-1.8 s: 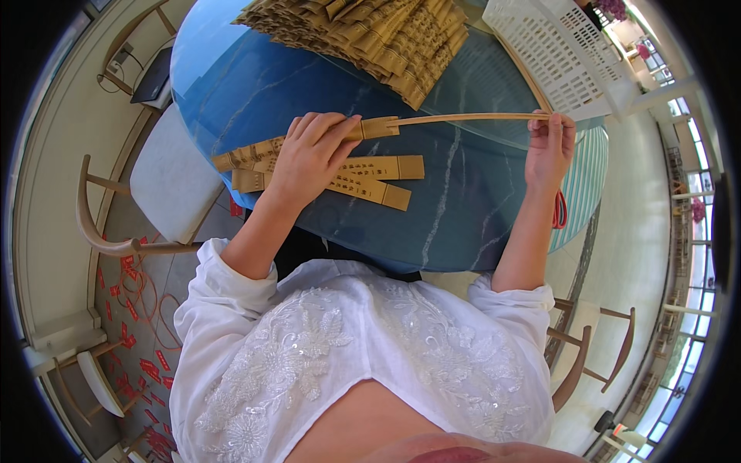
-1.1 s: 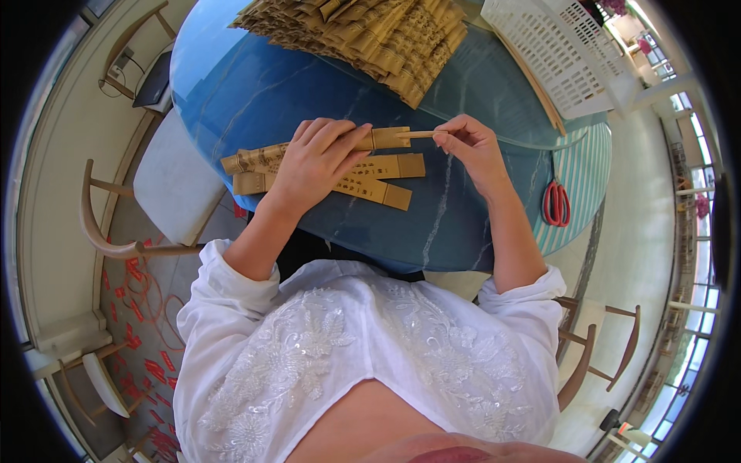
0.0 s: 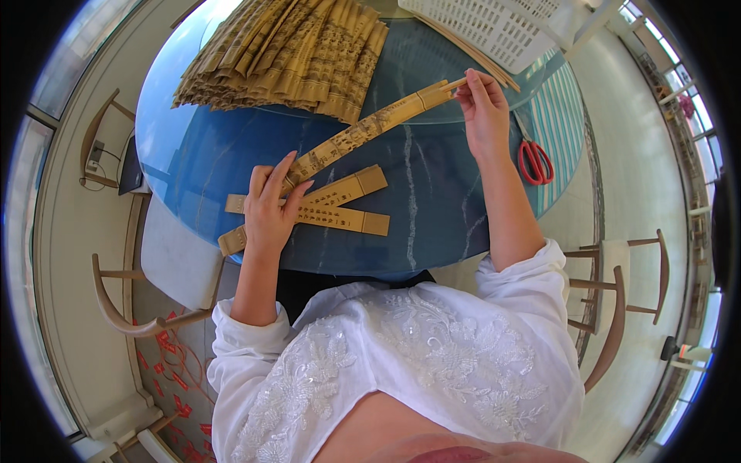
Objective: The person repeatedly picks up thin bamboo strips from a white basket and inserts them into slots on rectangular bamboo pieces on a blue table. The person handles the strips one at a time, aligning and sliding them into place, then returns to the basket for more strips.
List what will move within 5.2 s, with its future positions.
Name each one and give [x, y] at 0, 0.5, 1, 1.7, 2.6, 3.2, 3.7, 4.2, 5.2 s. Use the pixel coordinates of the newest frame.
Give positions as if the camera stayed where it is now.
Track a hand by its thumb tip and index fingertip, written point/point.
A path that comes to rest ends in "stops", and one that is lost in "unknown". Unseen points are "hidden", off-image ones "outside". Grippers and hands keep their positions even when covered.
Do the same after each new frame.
printed bamboo-patterned sleeve: [361, 131] [360, 133] [369, 128] [370, 128] [369, 117] [362, 90] [312, 51] [346, 56] [369, 75]
left hand: [308, 182]/[292, 152] [310, 182]/[295, 152] [292, 177]/[287, 151] [293, 179]/[289, 154] [293, 175]/[287, 153] [283, 148]/[284, 131] [279, 85]/[276, 82] [311, 93]/[295, 90] [356, 112]/[352, 99]
right hand: [473, 73]/[467, 74] [458, 76]/[454, 81] [477, 74]/[471, 75] [460, 79]/[459, 80] [455, 78]/[454, 68] [464, 73]/[458, 64] [483, 84]/[492, 71] [490, 91]/[500, 82] [483, 79]/[486, 77]

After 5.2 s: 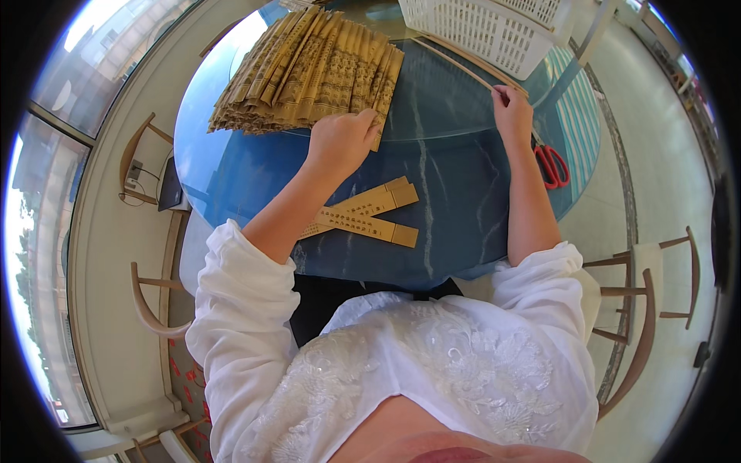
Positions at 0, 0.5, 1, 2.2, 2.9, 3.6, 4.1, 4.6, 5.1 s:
printed bamboo-patterned sleeve: [342, 220] [341, 220] [327, 213] [301, 224] [300, 223] [300, 223] [298, 222] [301, 224] [303, 228]
thin bamboo strip: [456, 64] [491, 48] [435, 76] [439, 145] [440, 145] [438, 144] [436, 141] [434, 139] [414, 141]
left hand: [376, 130]/[372, 118] [359, 235]/[363, 216] [323, 206]/[321, 202] [367, 209]/[367, 199] [370, 205]/[368, 200] [369, 201]/[365, 197] [370, 206]/[368, 201] [365, 198]/[362, 194] [358, 190]/[354, 187]
right hand: [495, 88]/[498, 86] [543, 76]/[533, 73] [517, 71]/[506, 77] [497, 73]/[490, 84] stops

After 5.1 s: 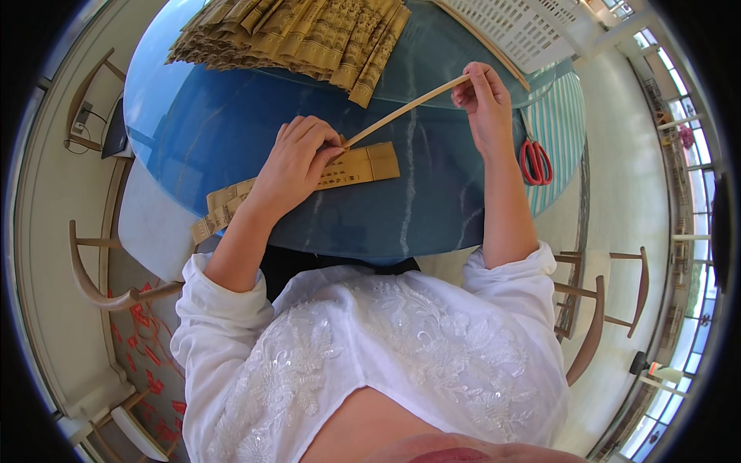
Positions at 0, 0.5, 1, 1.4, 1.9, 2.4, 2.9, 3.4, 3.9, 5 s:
printed bamboo-patterned sleeve: [269, 189] [278, 146] [274, 146] [276, 149] [284, 155] [283, 153] [294, 147] [294, 152] [295, 149] [285, 146]
thin bamboo strip: [408, 106] [422, 87] [406, 98] [383, 122] [381, 140] [371, 136] [381, 130] hidden hidden hidden
left hand: [335, 150]/[331, 145] [323, 143]/[308, 107] [319, 144]/[308, 111] [328, 151]/[318, 115] [338, 164]/[335, 129] [331, 162]/[328, 127] [332, 159]/[328, 120] [330, 158]/[325, 121] [325, 153]/[321, 118] [328, 150]/[321, 116]
right hand: [477, 64]/[463, 72] [493, 66]/[478, 68] [470, 75]/[461, 82] [402, 117]/[395, 118] [383, 145]/[373, 146] [374, 145]/[364, 144] [387, 141]/[373, 134] [392, 126]/[380, 120] [503, 81]/[512, 70] [561, 75]/[550, 72]

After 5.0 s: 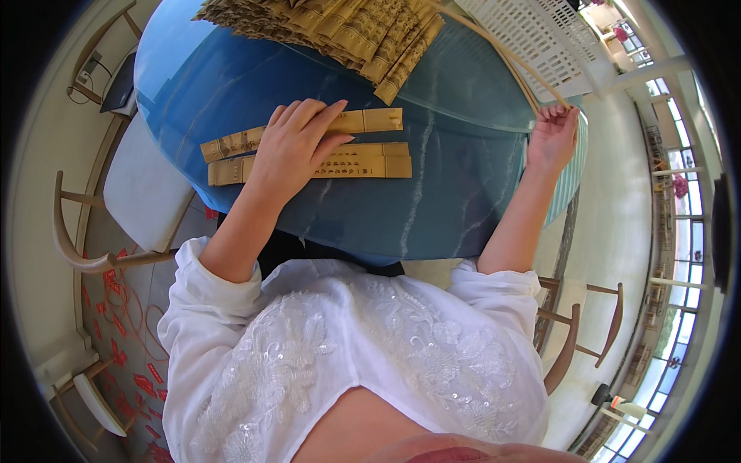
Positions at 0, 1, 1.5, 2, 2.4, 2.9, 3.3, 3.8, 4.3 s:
printed bamboo-patterned sleeve: [301, 127] [295, 126] [297, 129] [304, 130] [307, 135] [303, 143] [341, 120] [399, 35] outside
thin bamboo strip: [505, 49] [457, 99] [413, 112] [421, 119] [407, 132] hidden hidden hidden hidden
left hand: [344, 139]/[344, 103] [340, 133]/[339, 96] [343, 135]/[344, 101] [346, 141]/[350, 104] [350, 149]/[357, 112] [356, 155]/[367, 119] [343, 135]/[353, 100] [311, 65]/[329, 37] [321, 12]/outside
right hand: [576, 109]/[566, 105] [528, 93]/[523, 103] [431, 106]/[433, 113] [451, 117]/[434, 114] [415, 128]/[395, 123] [398, 138]/[387, 138] [438, 105]/[426, 105] [489, 85]/[492, 81] [513, 106]/[527, 101]

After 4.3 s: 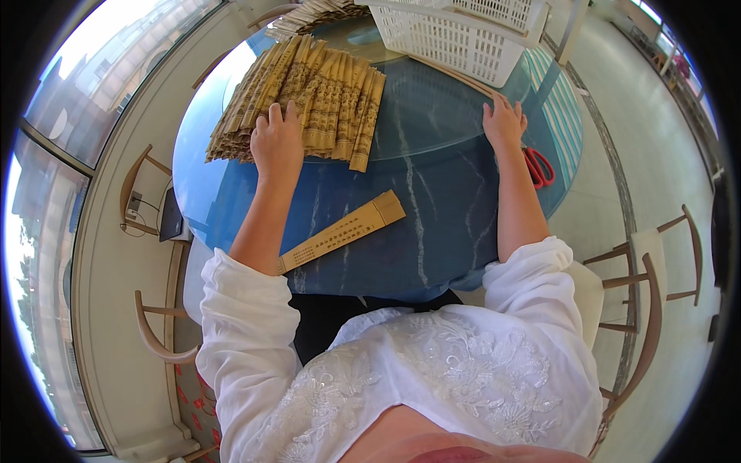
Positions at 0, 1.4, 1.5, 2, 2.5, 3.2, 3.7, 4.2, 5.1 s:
printed bamboo-patterned sleeve: [295, 90] [301, 99] [308, 101] hidden hidden hidden hidden hidden hidden
printed bamboo-patterned sleeve: [328, 240] [328, 240] [328, 240] [333, 236] [313, 230] [300, 246] stops
thin bamboo strip: hidden [448, 79] [450, 77] [460, 70] [452, 65] [425, 160] [424, 166] [426, 164] [417, 158]
left hand: [290, 123]/[286, 102] [323, 126]/[314, 110] [335, 151]/[327, 131] [347, 246]/[344, 226] [323, 224]/[319, 225] [334, 237]/[329, 226] [361, 231]/[360, 224] [364, 227]/[361, 223] [352, 215]/[350, 212]
right hand: [486, 107]/[495, 94] [485, 100]/[488, 100] [486, 97]/[489, 97] [509, 81]/[507, 79] [511, 82]/[503, 85] [471, 88]/[464, 97] stops

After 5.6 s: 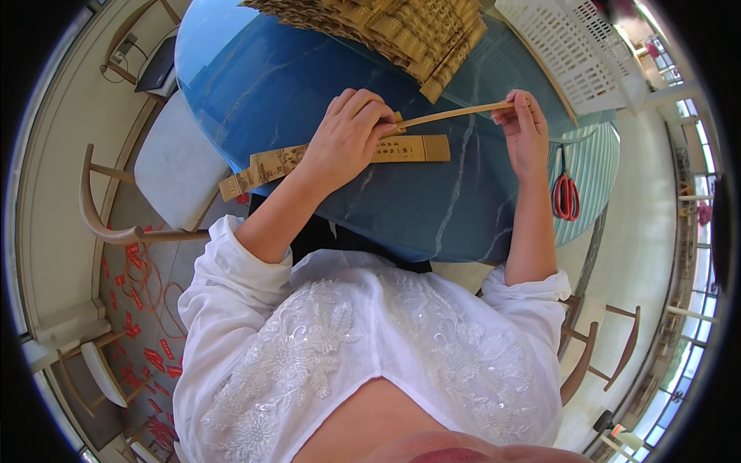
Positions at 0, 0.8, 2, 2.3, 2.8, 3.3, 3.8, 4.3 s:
printed bamboo-patterned sleeve: [310, 156] [322, 125] [343, 137] [343, 137] [375, 123] stops
thin bamboo strip: [452, 113] [453, 107] [432, 140] hidden hidden hidden hidden hidden
left hand: [388, 126]/[387, 118] [384, 127]/[381, 95] [402, 157]/[411, 124] [403, 154]/[414, 121] [387, 138]/[389, 107] [385, 137]/[387, 109] [383, 132]/[382, 104] [382, 132]/[383, 104]
right hand: [523, 95]/[506, 98] [510, 96]/[495, 100] [436, 150]/[420, 136] [440, 144]/[423, 137] [475, 128]/[461, 124] [468, 129]/[458, 127] [551, 109]/[566, 101] [550, 110]/[565, 106]

